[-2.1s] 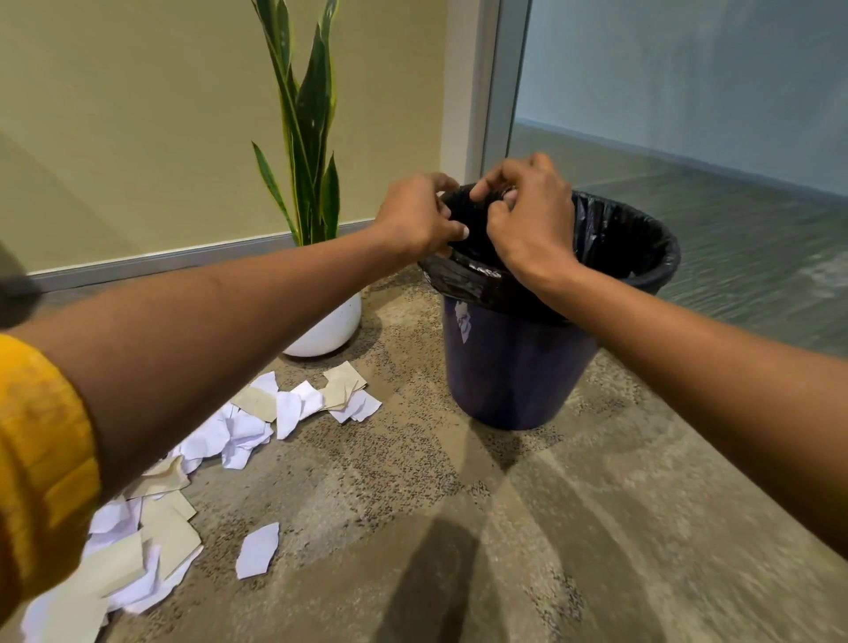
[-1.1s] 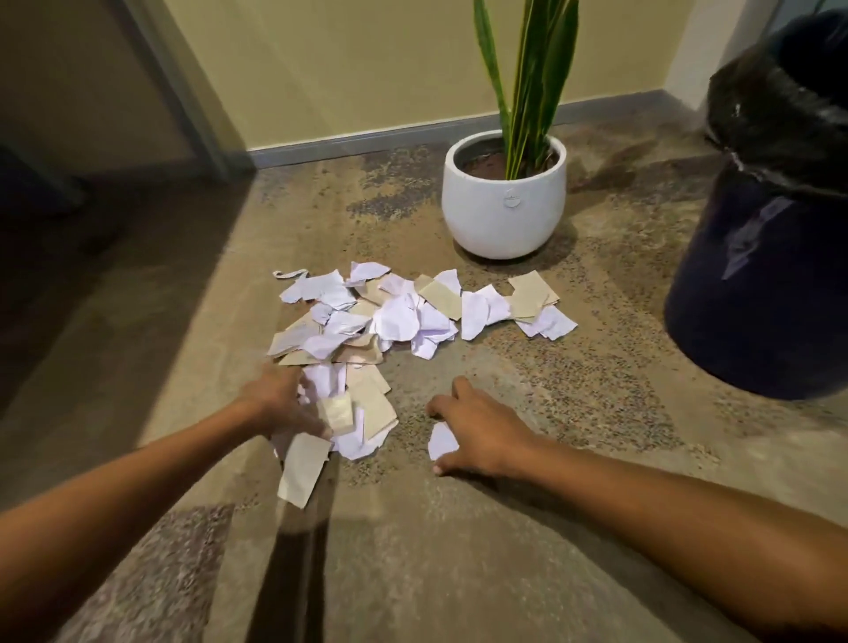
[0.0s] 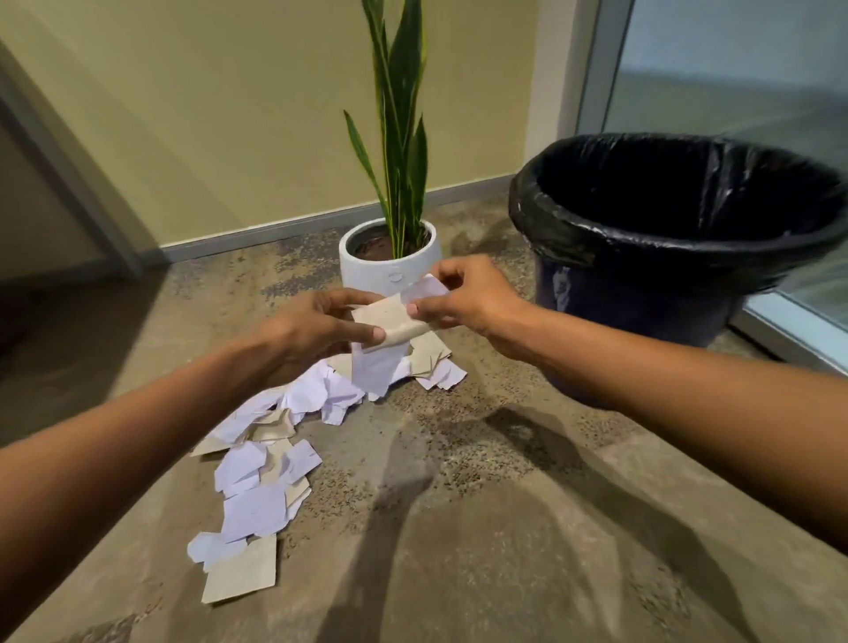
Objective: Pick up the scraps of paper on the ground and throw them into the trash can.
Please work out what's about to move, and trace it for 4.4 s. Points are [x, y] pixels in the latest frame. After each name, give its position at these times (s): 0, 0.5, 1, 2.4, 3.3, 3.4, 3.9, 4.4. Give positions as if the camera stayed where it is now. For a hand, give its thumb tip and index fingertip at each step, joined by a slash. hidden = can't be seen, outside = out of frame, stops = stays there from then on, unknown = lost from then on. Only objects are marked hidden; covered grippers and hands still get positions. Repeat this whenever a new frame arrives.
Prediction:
small white paper scrap: [424, 289] [661, 88] hidden hidden hidden hidden hidden hidden
beige paper scrap: [390, 321] [636, 144] hidden hidden hidden hidden hidden hidden
white paper scrap: [375, 367] [539, 182] hidden hidden hidden hidden hidden hidden
bunch of white paper scraps: [311, 388] [311, 388] [311, 388] [390, 388] [402, 332] [427, 272] [579, 160] hidden
bunch of white and beige scraps: [421, 355] [421, 355] [421, 355] [414, 355] [460, 311] [473, 261] [632, 167] hidden
left hand: [378, 345]/[388, 310] [528, 171]/[529, 135] [566, 163]/[580, 128] [399, 393]/[394, 375] [395, 298]/[394, 292] [414, 262]/[414, 257] [548, 147]/[542, 138] [568, 173]/[579, 158]
right hand: [413, 315]/[417, 298] [636, 117]/[642, 100] [634, 175]/[617, 160] [410, 380]/[423, 352] [459, 275]/[467, 280] [473, 222]/[480, 231] [645, 109]/[650, 131] [617, 124]/[617, 132]

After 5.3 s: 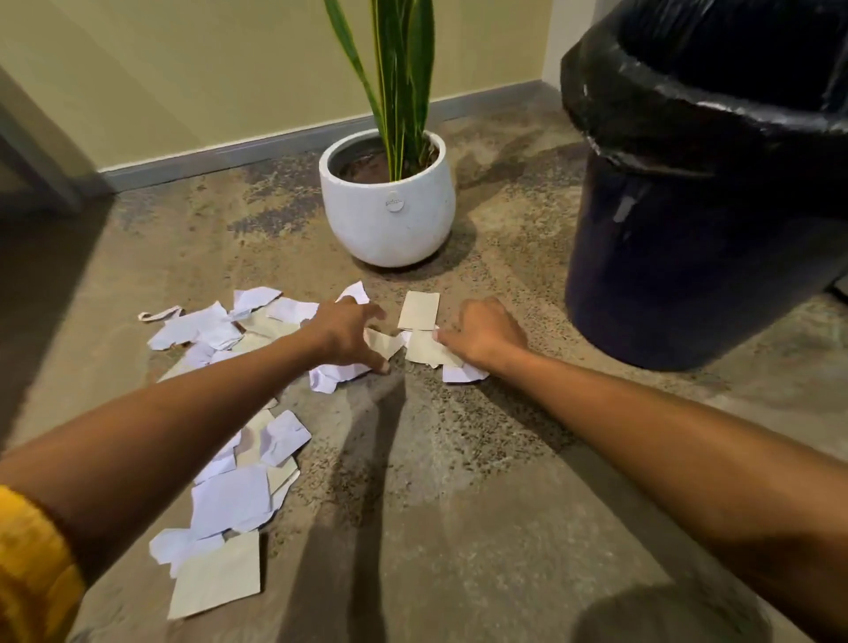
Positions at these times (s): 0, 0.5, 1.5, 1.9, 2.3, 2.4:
beige strip with white scraps: [380, 343] [377, 361] outside hidden hidden hidden
beige and white paper pieces: [429, 349] [426, 349] outside [771, 113] hidden hidden
left hand: [385, 370]/[382, 317] [374, 368]/[383, 354] outside outside outside [562, 41]/[584, 51]
right hand: [431, 336]/[452, 329] [423, 368]/[436, 341] outside outside [659, 19]/[659, 1] [581, 88]/[565, 85]

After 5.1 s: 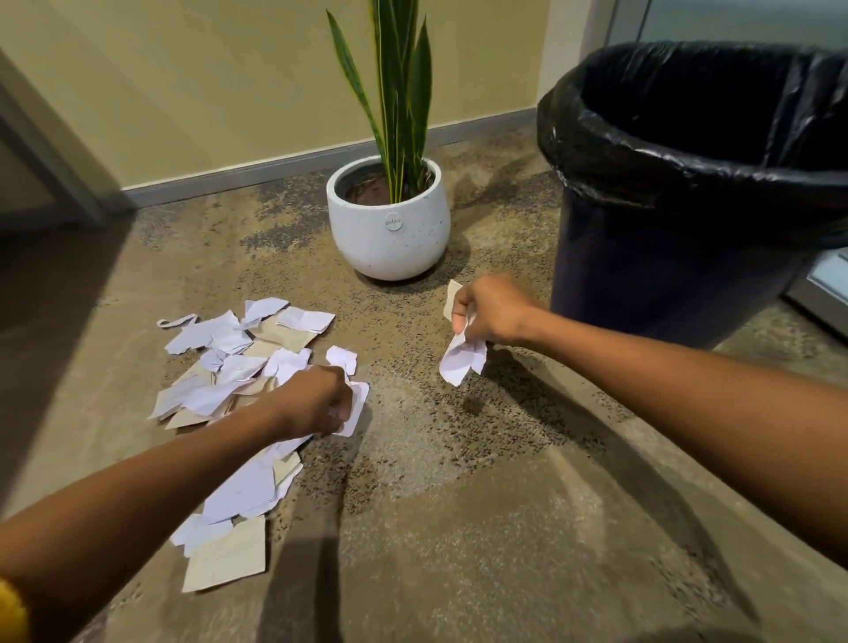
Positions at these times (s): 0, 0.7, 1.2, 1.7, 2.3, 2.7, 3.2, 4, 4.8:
beige rectangle with white scraps: [460, 338] [450, 301] outside [709, 125] hidden hidden hidden hidden hidden
oblong white paper scrap: [352, 407] [392, 304] outside hidden hidden hidden hidden hidden hidden
large white paper scraps: [241, 489] [241, 489] [241, 489] [241, 489] [241, 489] [241, 489] [241, 489] [272, 478] [310, 419]
folded white paper scrap: [224, 440] [224, 440] [224, 440] [224, 440] [224, 440] [224, 440] [224, 440] [239, 437] [245, 434]
left hand: [336, 421]/[343, 414] [362, 298]/[370, 292] outside [701, 18]/outside [483, 170]/[495, 162] [262, 429]/[261, 384] [288, 477]/[257, 405] [263, 483]/[279, 408] [257, 416]/[278, 403]
right hand: [467, 346]/[456, 333] [464, 307]/[447, 298] [693, 27]/outside [762, 94]/[718, 89] [514, 169]/[494, 173] [348, 384]/[339, 361] [288, 443]/[312, 378] [294, 504]/[271, 416] [329, 430]/[339, 411]

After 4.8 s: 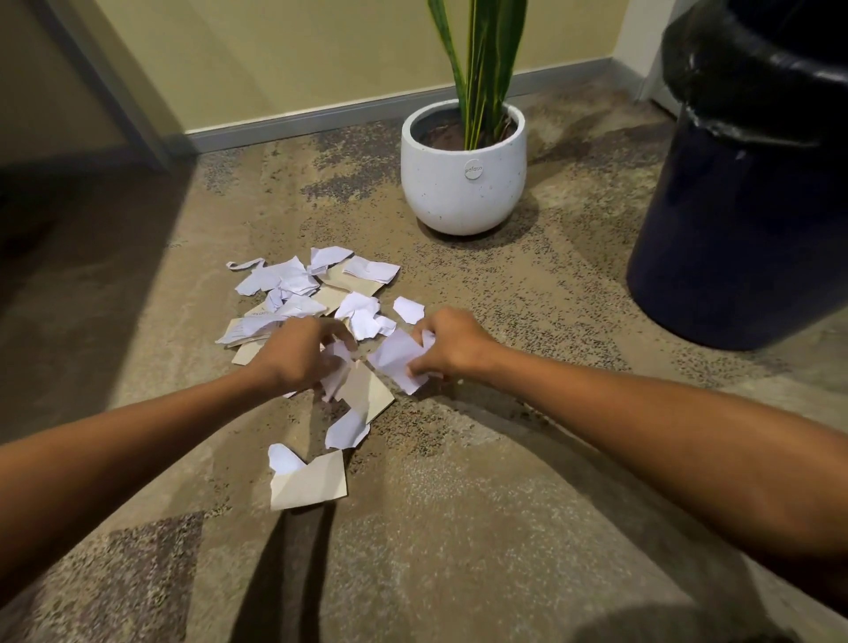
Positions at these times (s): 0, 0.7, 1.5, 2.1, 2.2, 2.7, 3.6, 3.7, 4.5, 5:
large white paper scraps: [400, 358] outside hidden hidden hidden hidden hidden hidden hidden hidden
folded white paper scrap: [337, 367] outside hidden hidden hidden hidden hidden hidden hidden hidden
crumpled white and beige scraps: hidden [310, 371] [310, 371] [310, 371] [310, 371] [326, 367] [322, 351] [320, 346] [319, 261] outside
beige pieces with white scrap: [362, 395] [362, 395] [362, 395] [362, 395] [362, 395] [358, 396] [346, 403] [348, 398] [398, 318] outside
left hand: [336, 355]/[354, 345] [569, 15]/[571, 26] outside [439, 269]/[444, 263] [381, 336]/[390, 324] [323, 396]/[350, 338] [341, 375]/[307, 348] [335, 369]/[305, 348] [353, 264]/[335, 268] [637, 1]/[584, 24]
right hand: [405, 373]/[416, 356] outside outside [449, 264]/[452, 252] [407, 330]/[413, 307] [354, 439]/[342, 372] [350, 430]/[350, 363] [356, 430]/[360, 373] [409, 337]/[423, 319] outside

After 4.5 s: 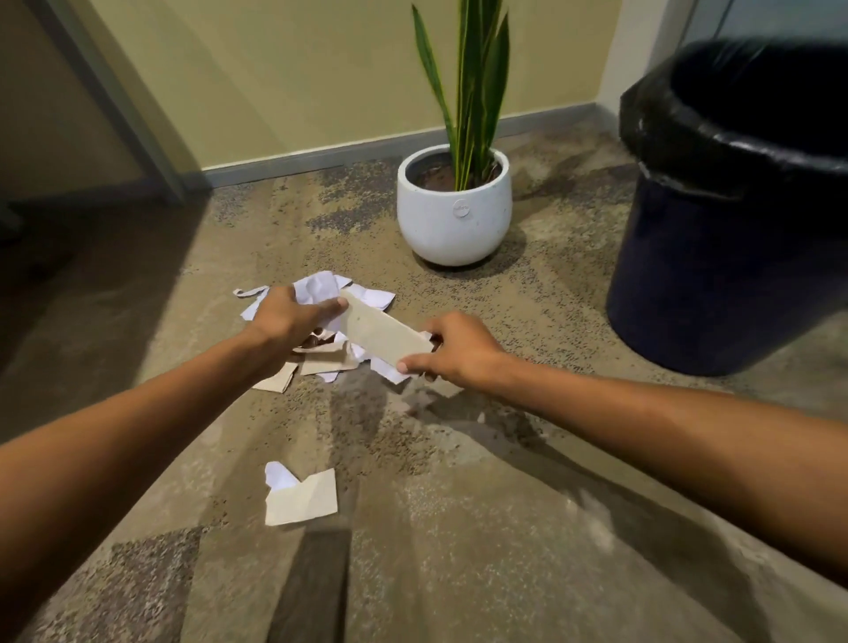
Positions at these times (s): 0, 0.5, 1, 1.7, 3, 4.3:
crumpled white and beige scraps: [319, 290] [576, 73] hidden hidden hidden hidden
beige pieces with white scrap: [390, 342] [703, 27] [790, 146] hidden hidden hidden
beige card with white scrap: [301, 499] [301, 499] [301, 499] [301, 499] [353, 430] [826, 133]
bunch of beige paper scraps: [327, 358] [327, 358] [327, 358] [327, 358] [340, 351] [799, 103]
left hand: [350, 293]/[334, 296] [587, 80]/[548, 94] [759, 75]/[723, 62] [446, 236]/[454, 229] [337, 334]/[344, 323] [778, 14]/[703, 29]
right hand: [399, 359]/[413, 344] [683, 52]/[701, 61] [787, 64]/[824, 56] [459, 243]/[454, 235] [359, 431]/[355, 411] [837, 88]/outside

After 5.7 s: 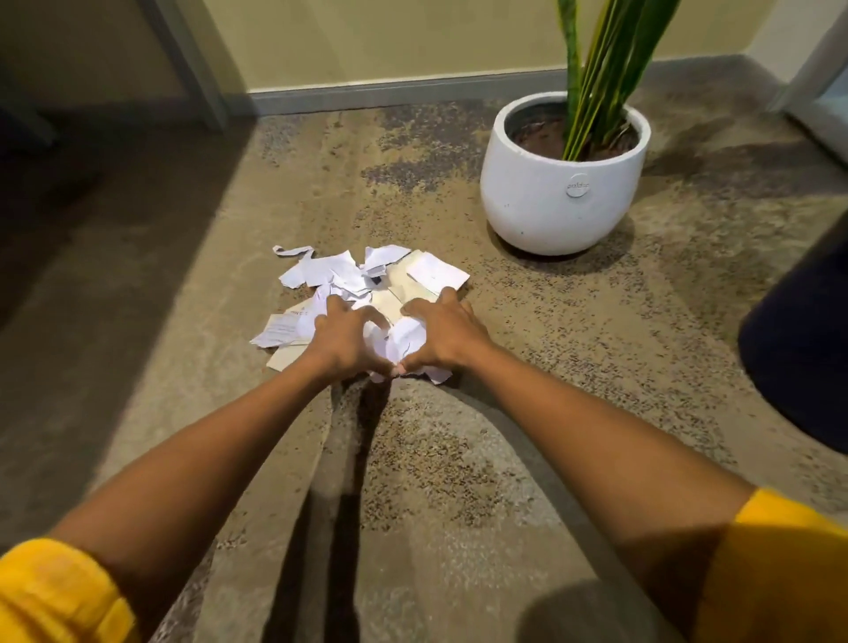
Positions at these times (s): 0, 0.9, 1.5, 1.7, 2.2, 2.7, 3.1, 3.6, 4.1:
crumpled white paper scraps: [404, 339] [502, 286] outside outside outside hidden hidden hidden hidden
creased white paper scrap: [375, 339] [409, 301] outside outside hidden hidden hidden hidden hidden
stack of beige and white scraps: [421, 278] [421, 278] [421, 278] [421, 278] [421, 278] [421, 278] [421, 278] [408, 293] [401, 285]
left hand: [397, 373]/[383, 323] [408, 290]/[409, 280] outside outside outside [651, 130]/[682, 120] [423, 279]/[426, 274] [407, 329]/[383, 281] [382, 300]/[383, 290]
right hand: [394, 369]/[407, 308] [507, 301]/[504, 273] outside outside outside [764, 138]/[758, 139] [498, 319]/[484, 304] [410, 334]/[418, 257] [421, 301]/[409, 279]

